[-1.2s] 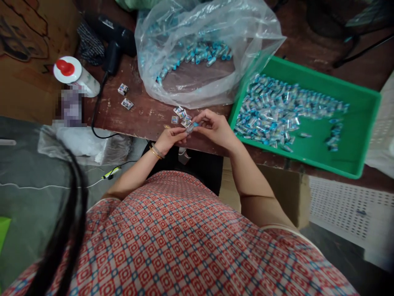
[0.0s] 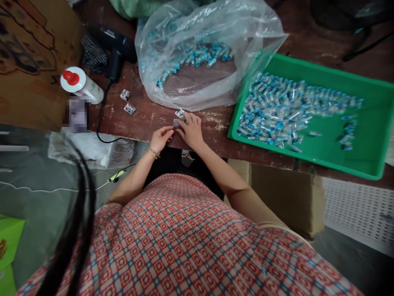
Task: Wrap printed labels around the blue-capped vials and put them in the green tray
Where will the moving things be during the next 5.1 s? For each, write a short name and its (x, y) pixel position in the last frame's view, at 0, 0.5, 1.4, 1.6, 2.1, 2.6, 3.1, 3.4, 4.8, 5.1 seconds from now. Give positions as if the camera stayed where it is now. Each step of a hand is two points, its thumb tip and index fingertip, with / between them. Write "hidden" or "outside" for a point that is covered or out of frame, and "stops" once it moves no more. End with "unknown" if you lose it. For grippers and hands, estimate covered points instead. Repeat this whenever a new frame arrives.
small printed label: (176, 123) (173, 127) (162, 116) (156, 113) (161, 120) (179, 131) (185, 144) hidden hidden hidden
blue-capped vial: hidden hidden hidden hidden (181, 91) (185, 126) (186, 140) (188, 139) (247, 118) hidden
left hand: (176, 131)/(174, 129) (175, 122)/(171, 126) (168, 122)/(167, 127) (162, 120)/(161, 124) (168, 125)/(165, 128) (184, 135)/(181, 134) (186, 138)/(187, 143) (188, 139)/(189, 143) (186, 132)/(186, 135) (185, 132)/(184, 134)
right hand: (179, 127)/(177, 123) (178, 125)/(176, 120) (193, 72)/(191, 69) (203, 58)/(202, 57) (179, 93)/(180, 87) (186, 126)/(184, 120) (187, 137)/(188, 139) (187, 141)/(188, 138) (236, 114)/(233, 112) (189, 124)/(186, 122)

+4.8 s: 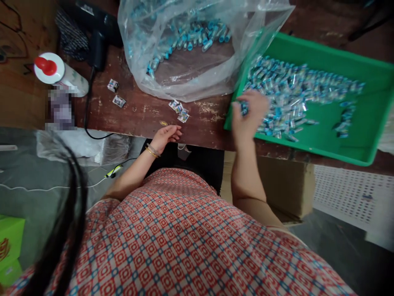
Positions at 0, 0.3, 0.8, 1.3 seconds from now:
left hand: (180, 125)/(181, 128) (179, 126)/(179, 128) (181, 115)/(178, 119) (179, 116)/(173, 115)
right hand: (232, 103)/(229, 102) (184, 117)/(181, 114) (183, 118)/(179, 118) (183, 115)/(180, 109)

